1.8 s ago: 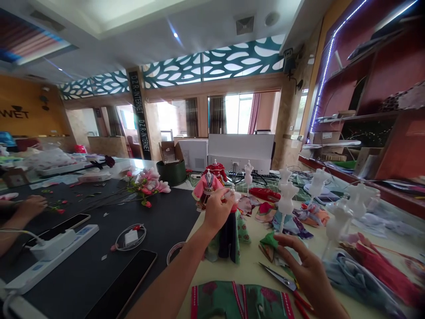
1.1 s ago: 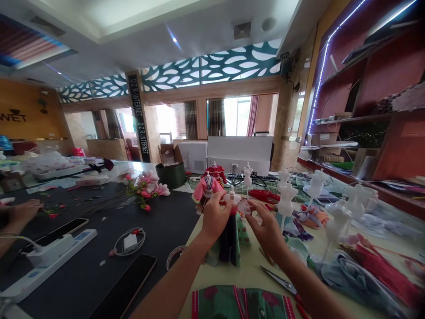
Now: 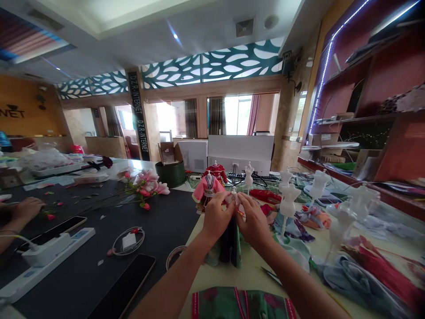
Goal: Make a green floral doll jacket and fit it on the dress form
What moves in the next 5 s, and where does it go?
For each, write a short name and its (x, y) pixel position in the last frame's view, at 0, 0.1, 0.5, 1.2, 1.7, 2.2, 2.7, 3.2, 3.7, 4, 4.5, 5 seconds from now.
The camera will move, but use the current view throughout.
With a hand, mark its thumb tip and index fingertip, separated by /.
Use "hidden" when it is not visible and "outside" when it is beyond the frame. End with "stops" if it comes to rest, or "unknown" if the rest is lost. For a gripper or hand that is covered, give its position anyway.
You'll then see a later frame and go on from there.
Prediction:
green floral doll jacket: (242, 305) (242, 305) (242, 305) (242, 305) (242, 305) (242, 305) (242, 305) (242, 305) (242, 305) (242, 305) (257, 311) (254, 310)
scissors with red and yellow handles: (274, 277) (274, 277) (274, 277) (274, 277) (274, 277) (274, 277) (301, 295) (326, 308) outside (333, 316) (330, 315) (330, 315)
left hand: (233, 200)/(233, 193) (232, 201)/(231, 193) (232, 201)/(233, 192) (229, 202)/(227, 189) (225, 204)/(223, 191) (232, 256)/(234, 251) (229, 279)/(232, 276) (228, 281)/(231, 277) (229, 280)/(231, 275) (229, 281)/(232, 278) outside/(261, 317) outside
right hand: (238, 208)/(235, 194) (238, 208)/(235, 194) (238, 209)/(235, 194) (237, 207)/(235, 193) (237, 209)/(238, 193) (287, 263)/(281, 255) (323, 313)/(313, 299) outside outside outside (272, 313)/(266, 317) (270, 314)/outside

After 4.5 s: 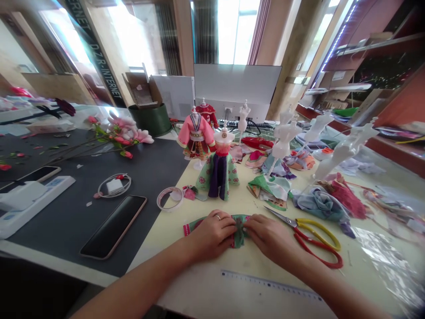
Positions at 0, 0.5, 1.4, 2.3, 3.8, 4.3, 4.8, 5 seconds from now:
left hand: (235, 237)/(241, 231) (233, 239)/(239, 233) (227, 227)/(230, 222) (224, 237)/(222, 240) (225, 235)/(228, 236) (234, 232)/(232, 236) stops
right hand: (251, 229)/(245, 231) (248, 228)/(245, 233) outside (236, 240)/(236, 245) (241, 232)/(241, 240) (241, 233)/(237, 240) (245, 231)/(240, 235) (244, 231)/(240, 234)

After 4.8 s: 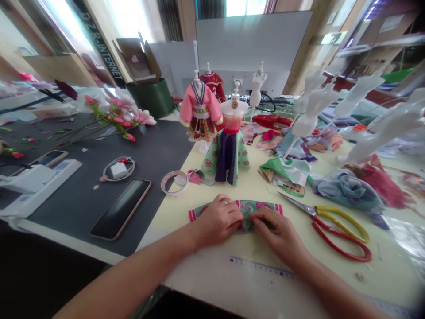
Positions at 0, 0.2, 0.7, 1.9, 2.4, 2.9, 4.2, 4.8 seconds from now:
left hand: (241, 220)/(241, 222) (240, 219)/(241, 222) (240, 219)/(240, 221) (239, 215)/(239, 217) (242, 217)/(242, 218) (242, 229)/(235, 219) (222, 213)/(230, 220) (226, 211)/(227, 214)
right hand: (256, 218)/(250, 222) (255, 218)/(251, 222) (256, 223)/(258, 230) (251, 225)/(258, 233) (245, 224)/(247, 219) (253, 215)/(255, 221) (261, 217)/(256, 206) (261, 227)/(261, 228)

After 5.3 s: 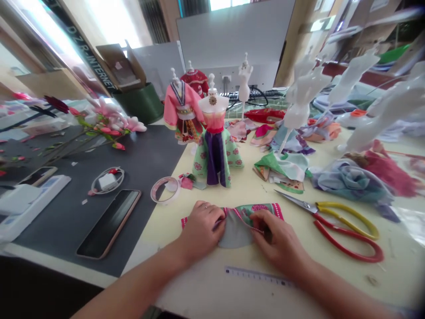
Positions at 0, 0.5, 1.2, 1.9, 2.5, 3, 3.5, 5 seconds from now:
green floral doll jacket: (234, 225) (234, 227) (235, 233) (227, 137) (212, 93) (214, 102) (210, 99) (207, 121)
left hand: (223, 219)/(221, 225) (224, 220)/(222, 226) (223, 219)/(222, 225) (196, 107)/(196, 127) (185, 76)/(189, 86) (190, 102)/(194, 107) (188, 107)/(190, 106) (211, 145)/(214, 141)
right hand: (255, 230)/(252, 224) (247, 230)/(248, 220) (250, 216)/(251, 222) (260, 105)/(259, 118) (232, 74)/(230, 81) (230, 95)/(229, 102) (232, 99)/(229, 103) (222, 132)/(215, 133)

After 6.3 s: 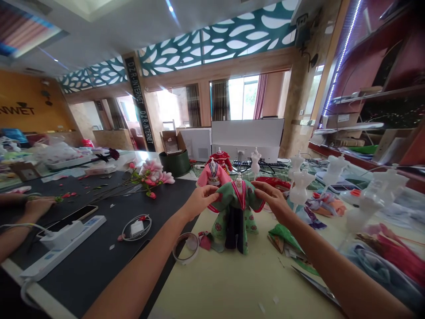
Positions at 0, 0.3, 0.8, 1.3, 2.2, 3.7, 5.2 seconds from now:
left hand: (222, 194)/(224, 192) (218, 186)/(219, 188) (218, 185)/(219, 184) (234, 186)/(234, 180) (208, 201)/(209, 209) (241, 206)/(237, 214) (238, 208)/(234, 215)
right hand: (255, 189)/(250, 184) (257, 185)/(255, 181) (259, 191)/(256, 184) (254, 186)/(249, 184) (272, 203)/(272, 211) (247, 207)/(251, 211) (246, 206)/(250, 210)

